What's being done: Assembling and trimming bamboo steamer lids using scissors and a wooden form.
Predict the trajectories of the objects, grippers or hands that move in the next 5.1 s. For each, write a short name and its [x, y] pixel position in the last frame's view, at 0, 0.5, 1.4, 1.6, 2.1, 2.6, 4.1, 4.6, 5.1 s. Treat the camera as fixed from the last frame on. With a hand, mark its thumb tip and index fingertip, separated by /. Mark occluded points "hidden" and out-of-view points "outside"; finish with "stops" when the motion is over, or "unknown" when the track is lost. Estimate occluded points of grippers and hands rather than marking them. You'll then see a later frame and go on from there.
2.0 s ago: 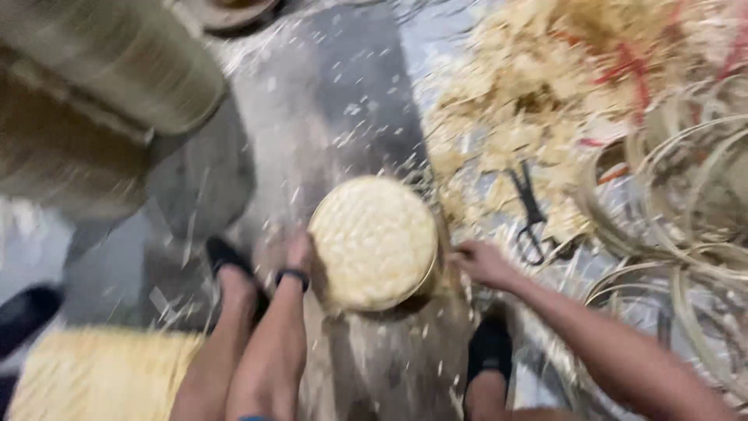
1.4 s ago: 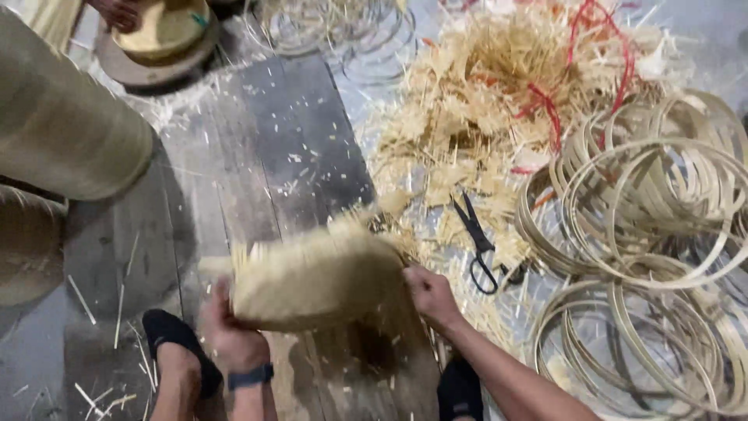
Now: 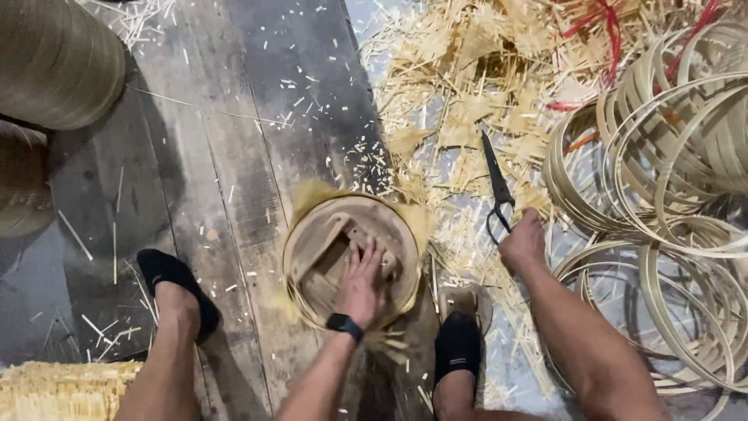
round woven bamboo lid: [352, 262] [354, 246] [360, 246] [363, 252] [360, 249] [358, 251] [348, 254] [343, 250] [350, 253]
round wooden form: [352, 261] [353, 246] [360, 245] [363, 251] [360, 248] [357, 250] [348, 254] [343, 249] [350, 252]
large black scissors: [501, 193] [491, 253] [424, 200] [438, 216] [447, 210] [419, 196] [417, 199] stops
left hand: [377, 280]/[375, 237] [396, 244]/[354, 219] [393, 271]/[371, 227] [388, 278]/[379, 232] [390, 285]/[377, 233] [366, 301]/[379, 247] [369, 298]/[381, 236] [396, 256]/[352, 227] [387, 289]/[366, 240]
right hand: [509, 236]/[528, 212] [482, 288]/[496, 284] [443, 225]/[469, 212] [456, 233]/[475, 226] [462, 235]/[488, 227] [458, 225]/[476, 210] [439, 221]/[460, 209] [430, 217]/[458, 208] [436, 223]/[450, 208]

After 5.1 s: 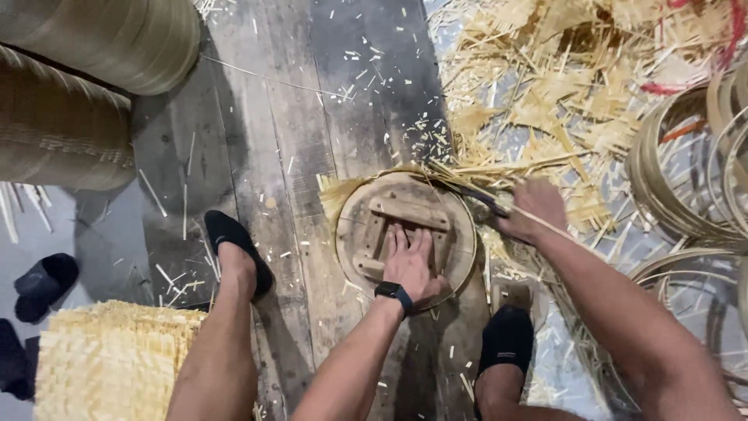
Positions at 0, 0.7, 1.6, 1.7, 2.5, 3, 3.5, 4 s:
round woven bamboo lid: [406, 240] [398, 240] [402, 238] [401, 240] [403, 245] [410, 246] [401, 255] [406, 248]
round wooden form: [406, 239] [398, 240] [402, 238] [401, 240] [403, 245] [410, 247] [401, 255] [411, 242]
large black scissors: [479, 196] [477, 190] [464, 183] [482, 187] [548, 180] [538, 188] stops
left hand: [440, 279]/[423, 228] [404, 281]/[422, 249] [428, 273]/[416, 215] [418, 279]/[423, 227] [408, 198]/[406, 193] [437, 182]/[426, 183] [335, 226]/[333, 227] [371, 298]/[365, 294]
right hand: [498, 217]/[514, 202] [509, 199]/[520, 203] [496, 205]/[511, 196] [514, 206]/[533, 202] [539, 217]/[586, 197] [473, 234]/[477, 238] [465, 274]/[470, 274] [470, 268]/[474, 271]

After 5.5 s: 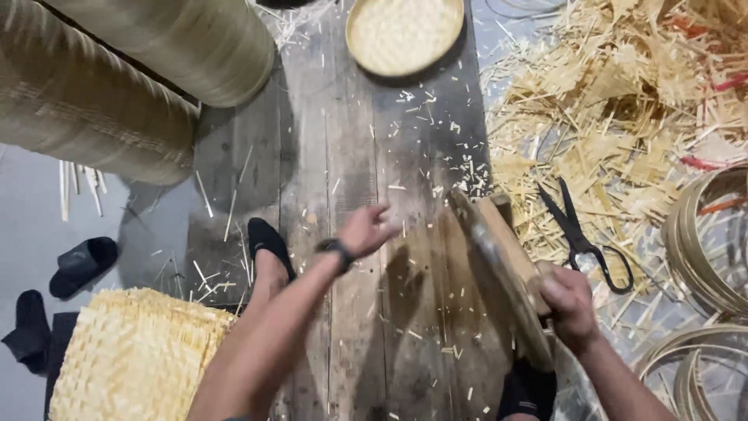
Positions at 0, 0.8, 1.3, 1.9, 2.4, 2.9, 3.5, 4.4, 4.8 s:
round wooden form: [503, 275] [456, 267] [425, 264] [425, 264] [425, 264] [425, 264] [425, 264] hidden hidden
woven bamboo mat: hidden [134, 359] [139, 352] outside [435, 251] [437, 263] [460, 262] [436, 266] [448, 259]
left hand: [385, 229]/[377, 206] [170, 392]/[164, 383] [185, 379]/[173, 370] [115, 371]/[115, 359] [347, 246]/[347, 259] [371, 271]/[360, 274] [409, 301]/[402, 300] [380, 273]/[364, 269] [417, 223]/[378, 184]
right hand: [548, 286]/[539, 295] [493, 314]/[496, 310] [473, 331]/[478, 346] [497, 300]/[495, 307] [504, 260]/[513, 267] [442, 301]/[446, 264] [444, 311]/[445, 275] outside outside

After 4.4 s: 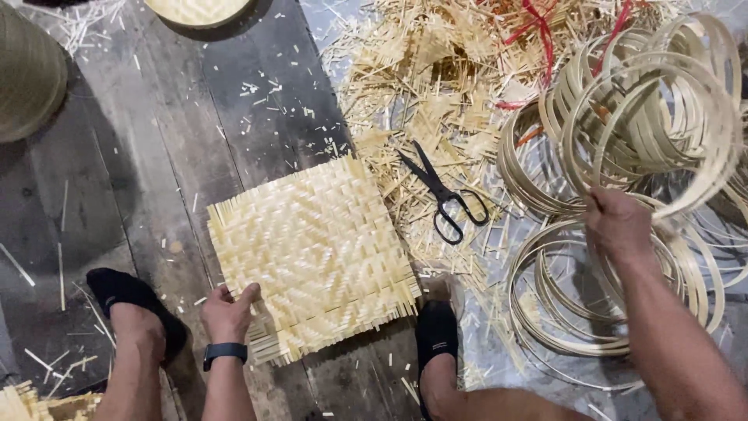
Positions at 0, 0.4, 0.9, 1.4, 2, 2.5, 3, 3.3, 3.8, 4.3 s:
bamboo hoop: [649, 138] [638, 129] [364, 191] [329, 217] [308, 226] [304, 245] [315, 242] [320, 243] [336, 237] [337, 245]
left hand: [255, 286]/[237, 289] [265, 220]/[204, 192] [207, 175]/[242, 182] [189, 220]/[199, 254] [171, 218]/[186, 239] [216, 267]/[213, 264] [247, 273]/[240, 270] [249, 274]/[246, 273] [269, 263]/[268, 262] [294, 198]/[283, 182]
right hand: [586, 203]/[589, 193] [637, 164]/[640, 150] [415, 48]/[400, 78] [375, 100]/[393, 125] [379, 134]/[403, 171] [369, 212]/[364, 191] [371, 209]/[376, 199] [376, 209]/[382, 205] [397, 206]/[402, 205] [342, 299]/[331, 260]

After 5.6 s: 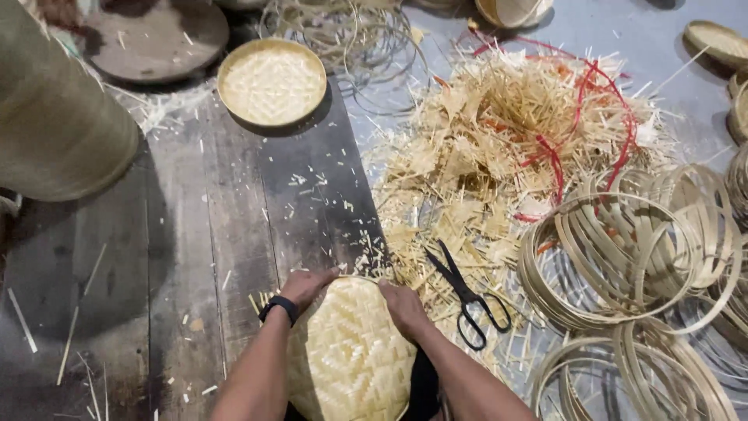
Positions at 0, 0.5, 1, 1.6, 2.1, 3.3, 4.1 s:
large black scissors: [465, 295] [465, 295] [465, 295] [465, 295] [465, 295] [420, 308] [387, 311]
woven bamboo mat: [349, 349] [344, 345] [332, 358] [321, 317] [294, 361] [310, 353] [308, 358]
bamboo hoop: [349, 351] [344, 347] [331, 361] [321, 321] [294, 366] [310, 356] [308, 356]
left hand: [336, 277]/[320, 296] [279, 300]/[277, 320] [273, 307]/[271, 310] [222, 331]/[214, 330] [199, 373]/[210, 367] [354, 337]/[308, 310] [357, 362]/[316, 312]
right hand: [382, 284]/[389, 306] [380, 277]/[374, 294] [394, 294]/[400, 294] [479, 338]/[492, 344] [377, 321]/[363, 318] [432, 355]/[445, 334] [408, 331]/[420, 323]

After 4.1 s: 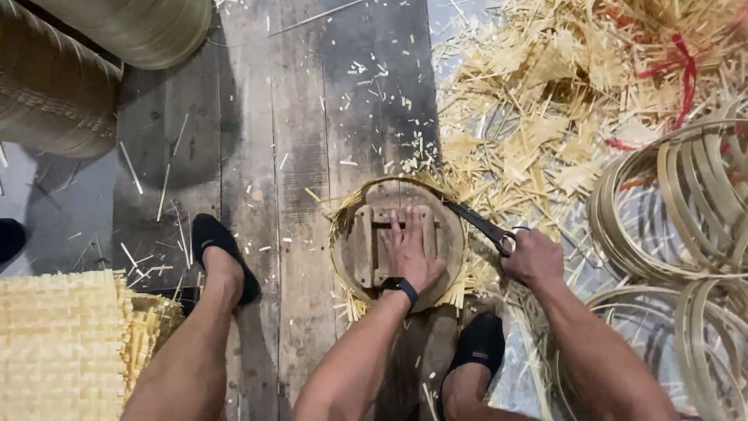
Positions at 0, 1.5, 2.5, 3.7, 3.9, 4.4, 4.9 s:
round wooden form: [397, 243] [390, 255] [390, 261] [392, 257] [401, 253] [388, 254] [392, 253]
large black scissors: [484, 226] [450, 215] [454, 214] [473, 227] [467, 216] [462, 223] [474, 226]
woven bamboo mat: [397, 246] [390, 254] [389, 261] [391, 257] [401, 253] [387, 254] [391, 253]
bamboo hoop: [397, 243] [390, 256] [389, 261] [391, 257] [401, 253] [387, 254] [391, 253]
left hand: [440, 263]/[412, 208] [439, 265]/[395, 230] [405, 298]/[404, 248] [426, 293]/[420, 228] [426, 297]/[428, 232] [445, 248]/[391, 228] [447, 274]/[405, 232]
right hand: [502, 250]/[518, 246] [474, 239]/[494, 231] [478, 227]/[490, 230] [492, 251]/[513, 247] [488, 240]/[505, 229] [476, 250]/[505, 235] [495, 250]/[513, 251]

